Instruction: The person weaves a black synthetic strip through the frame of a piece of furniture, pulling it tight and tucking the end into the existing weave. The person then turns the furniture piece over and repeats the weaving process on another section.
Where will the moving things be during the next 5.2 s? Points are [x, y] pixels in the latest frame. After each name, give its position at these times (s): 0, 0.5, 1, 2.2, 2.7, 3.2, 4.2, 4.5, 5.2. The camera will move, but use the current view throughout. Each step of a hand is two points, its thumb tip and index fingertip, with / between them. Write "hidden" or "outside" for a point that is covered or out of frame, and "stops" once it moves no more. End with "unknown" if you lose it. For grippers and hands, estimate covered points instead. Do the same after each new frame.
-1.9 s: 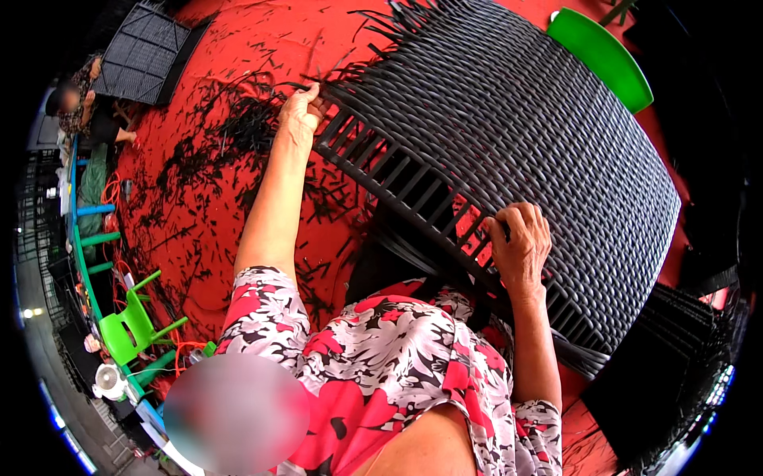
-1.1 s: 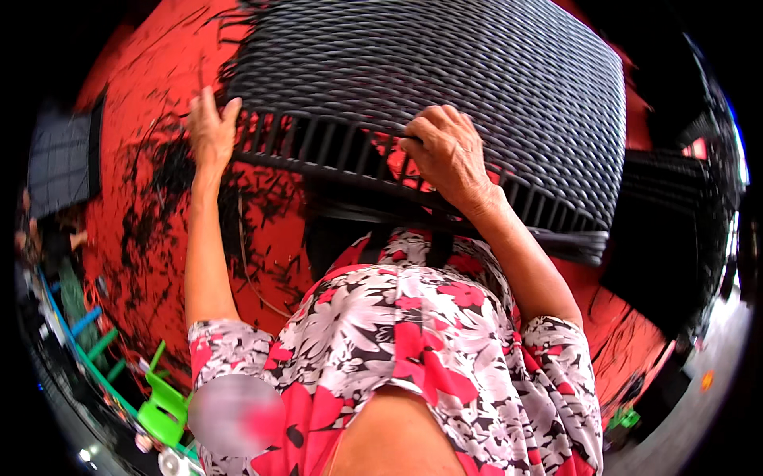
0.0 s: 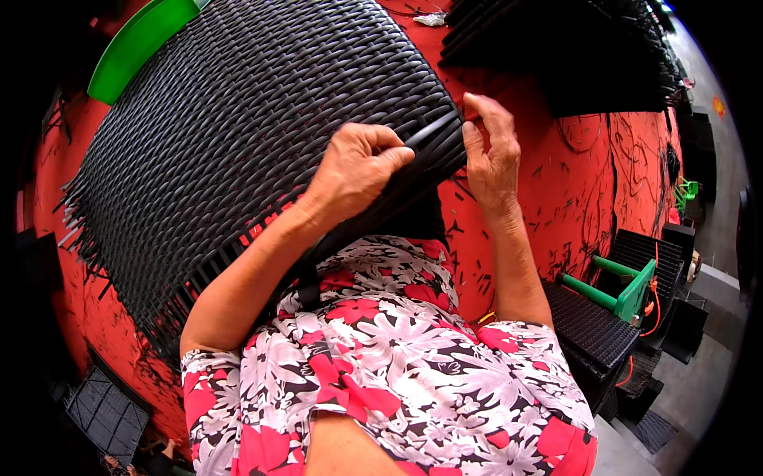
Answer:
black synthetic weaving strip: [427, 132] [385, 118] [408, 175] [408, 230] [450, 116] [446, 118] [435, 130] stops
left hand: [409, 153]/[408, 163] [277, 212]/[287, 221] [400, 183]/[392, 199] [395, 238]/[386, 251] [399, 133]/[426, 91] [422, 142]/[448, 104] [407, 145]/[408, 131] [388, 152]/[396, 144] [416, 159]/[388, 117]
right hand: [465, 126]/[468, 96] [539, 60]/[530, 48] [403, 199]/[410, 152] [431, 240]/[428, 227] [489, 119]/[492, 118] [471, 126]/[467, 121] [456, 122]/[451, 121] [454, 123]/[449, 122] [454, 115]/[449, 108]

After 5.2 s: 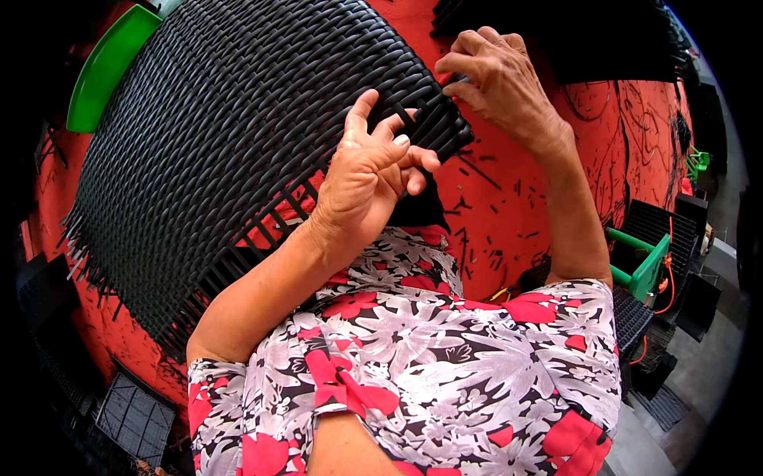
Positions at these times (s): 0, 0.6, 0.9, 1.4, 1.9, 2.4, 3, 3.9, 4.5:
black synthetic weaving strip: [427, 100] [404, 107] [401, 121] [392, 125] [393, 146] [408, 151] [373, 147] [357, 159] [337, 163]
left hand: [408, 137]/[379, 92] [365, 167]/[364, 135] [385, 167]/[382, 121] [391, 166]/[362, 114] [316, 148]/[313, 117] [393, 189]/[397, 171] [353, 177]/[338, 127] [324, 190]/[311, 152] [336, 201]/[310, 150]
right hand: [451, 84]/[446, 77] [412, 105]/[415, 103] [425, 117]/[426, 116] [415, 131]/[404, 115] [406, 129]/[404, 126] [421, 119]/[420, 113] [389, 143]/[393, 135] [370, 158]/[373, 155] [359, 167]/[358, 163]

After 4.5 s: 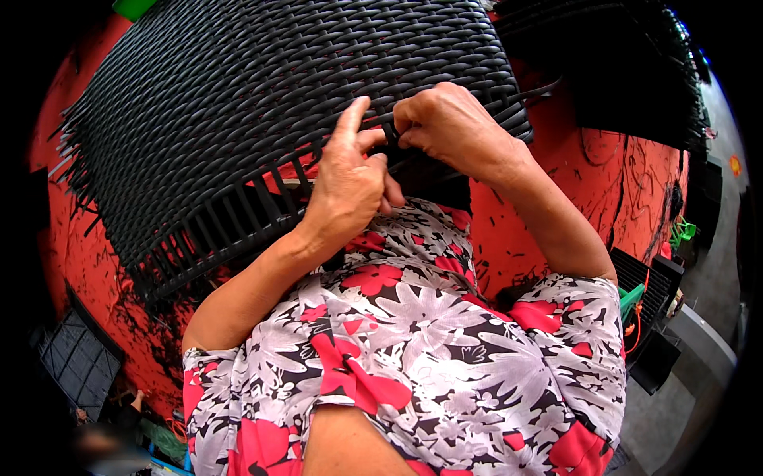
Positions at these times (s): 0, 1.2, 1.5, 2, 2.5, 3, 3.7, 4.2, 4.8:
black synthetic weaving strip: [389, 126] [368, 121] [369, 131] [359, 129] [361, 156] [330, 140] [327, 173] [298, 171] [305, 171]
left hand: [380, 162]/[363, 105] [324, 145]/[333, 129] [345, 162]/[332, 115] [352, 163]/[347, 117] [328, 163]/[334, 137] [315, 170]/[306, 126] [307, 199]/[299, 160] [264, 190]/[264, 165] [277, 186]/[275, 159]
right hand: [408, 137]/[407, 133] [410, 137]/[400, 134] [388, 136]/[377, 133] [375, 143]/[379, 135] [376, 159]/[363, 151] [349, 156]/[354, 138] [356, 170]/[330, 160] [313, 175]/[320, 165] [322, 175]/[328, 168]

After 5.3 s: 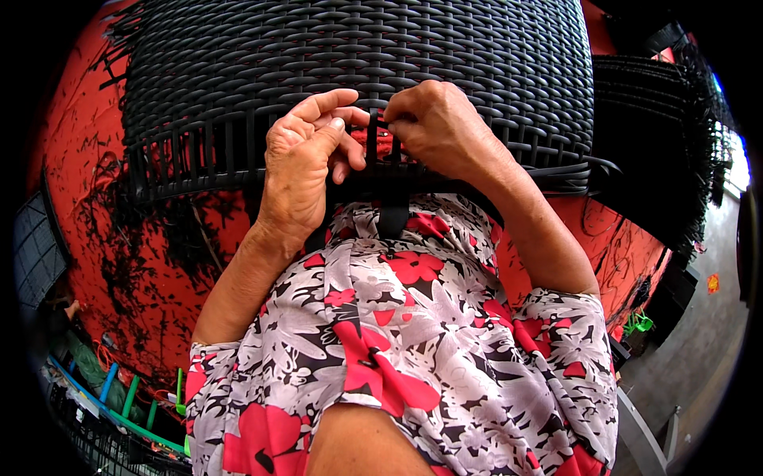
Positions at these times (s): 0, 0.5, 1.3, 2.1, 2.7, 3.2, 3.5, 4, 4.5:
black synthetic weaving strip: [379, 121] [376, 124] [335, 138] [323, 133] [307, 130] [302, 136] [303, 127] [260, 168] [256, 129]
left hand: [342, 114]/[357, 96] [354, 135]/[365, 106] [310, 135]/[292, 87] [320, 137]/[301, 82] [267, 145]/[257, 95] [285, 128]/[273, 95] [291, 131]/[285, 90] [239, 162]/[196, 106] [238, 137]/[227, 98]
right hand: [400, 123]/[388, 121] [394, 125]/[402, 112] [361, 144]/[357, 132] [338, 144]/[329, 131] [334, 134]/[333, 129] [329, 142]/[318, 132] [330, 128]/[319, 124] [276, 168]/[266, 155] [271, 122]/[273, 114]

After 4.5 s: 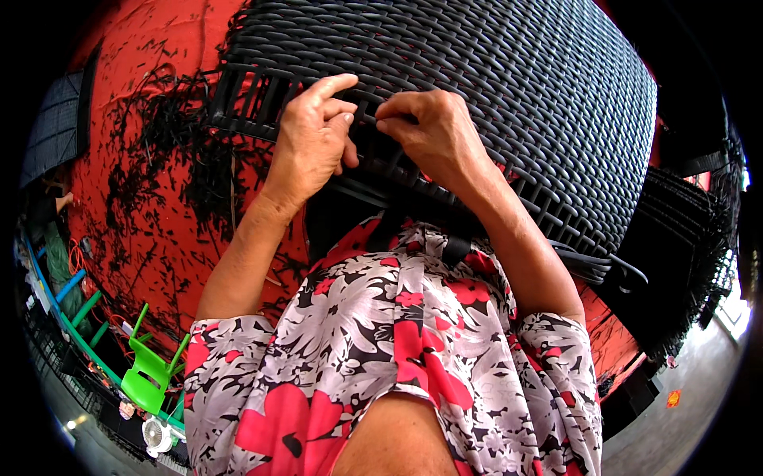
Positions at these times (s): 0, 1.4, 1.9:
black synthetic weaving strip: [367, 119] [282, 94] [288, 95]
left hand: [351, 117]/[351, 79] [251, 89]/[242, 54] [276, 85]/[266, 51]
right hand: [386, 120]/[386, 114] [302, 100]/[304, 96] [302, 90]/[305, 81]

